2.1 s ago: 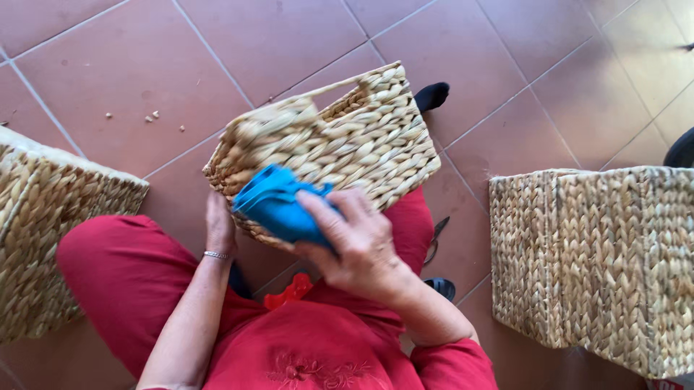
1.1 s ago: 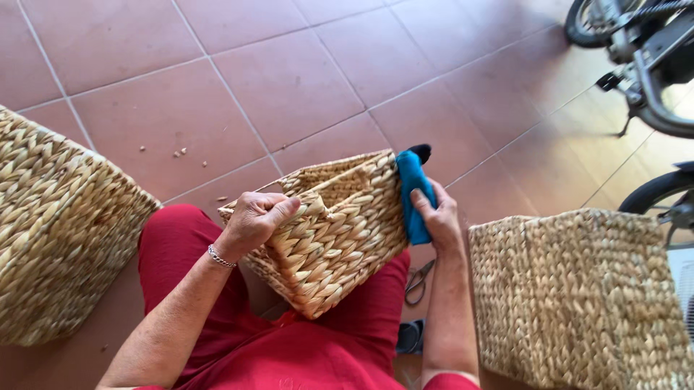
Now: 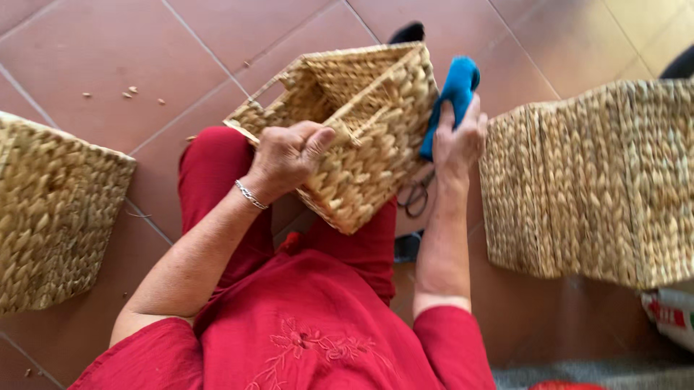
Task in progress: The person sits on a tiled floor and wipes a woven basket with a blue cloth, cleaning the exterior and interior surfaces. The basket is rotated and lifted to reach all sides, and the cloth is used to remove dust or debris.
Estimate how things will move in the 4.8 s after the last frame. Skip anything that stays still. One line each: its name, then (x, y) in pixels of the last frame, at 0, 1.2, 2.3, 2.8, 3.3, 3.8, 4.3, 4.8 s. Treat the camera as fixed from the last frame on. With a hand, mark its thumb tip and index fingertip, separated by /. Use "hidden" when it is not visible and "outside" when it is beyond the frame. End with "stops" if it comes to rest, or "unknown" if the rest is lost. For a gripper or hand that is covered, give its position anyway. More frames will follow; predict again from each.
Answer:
woven basket with cut-out handles: (342, 130) (343, 123) (324, 100) (318, 87) (313, 81) (314, 77) (315, 82) (286, 63)
blue cloth: (452, 100) (295, 153) (410, 83) (417, 75) (400, 64) (262, 118) (422, 50) (398, 74)
left hand: (327, 132)/(330, 133) (278, 103)/(269, 127) (289, 65)/(287, 72) (286, 54)/(287, 56) (291, 49)/(290, 64) (281, 33)/(277, 54) (297, 48)/(292, 68) (186, 40)/(145, 16)
right hand: (442, 101)/(475, 87) (310, 183)/(319, 151) (399, 93)/(430, 66) (406, 85)/(432, 65) (380, 61)/(393, 34) (273, 145)/(275, 103) (382, 59)/(394, 39) (394, 64)/(392, 51)

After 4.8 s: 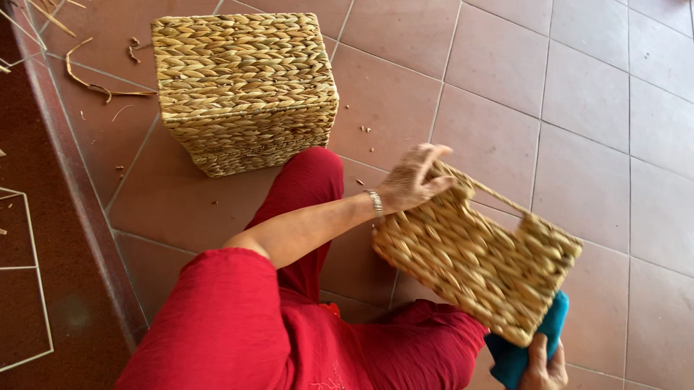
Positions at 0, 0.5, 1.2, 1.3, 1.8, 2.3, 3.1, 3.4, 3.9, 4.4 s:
woven basket with cut-out handles: (477, 249) (394, 184) (378, 187) (386, 199) (405, 265) (412, 267) (414, 266) (410, 264) stops
blue cloth: (534, 341) (436, 272) (468, 280) (484, 295) (498, 326) (355, 244) (366, 244) (519, 316) (358, 261) (457, 293)
left hand: (451, 184)/(447, 153) (319, 140)/(308, 112) (299, 130)/(298, 116) (306, 138)/(306, 122) (325, 206)/(341, 214) (325, 233)/(328, 219) (327, 228)/(330, 218) (331, 228)/(335, 218) (321, 224)/(321, 215) (326, 224)/(330, 216)
right hand: (540, 334)/(545, 323) (433, 272)/(456, 266) (487, 277)/(476, 268) (501, 292)/(491, 284) (489, 331)/(518, 332) (356, 274)/(371, 250) (362, 273)/(384, 253) (512, 310)/(544, 319) (355, 286)/(376, 266) (442, 303)/(473, 303)

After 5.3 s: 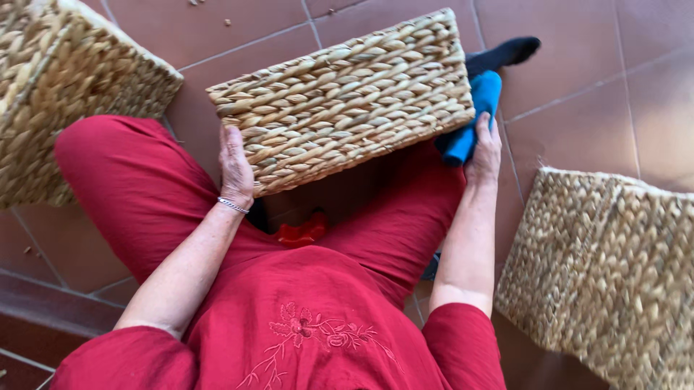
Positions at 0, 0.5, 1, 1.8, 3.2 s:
woven basket with cut-out handles: (342, 103) (348, 101) (356, 84) (353, 97) (347, 81)
blue cloth: (475, 114) (423, 42) (291, 41) (470, 118) (425, 87)
left hand: (230, 129)/(234, 113) (235, 124)/(234, 109) (242, 106)/(229, 95) (285, 179)/(242, 135) (277, 131)/(253, 123)
right hand: (489, 109)/(481, 98) (409, 61)/(442, 27) (300, 64)/(307, 36) (473, 102)/(467, 92) (416, 96)/(444, 79)

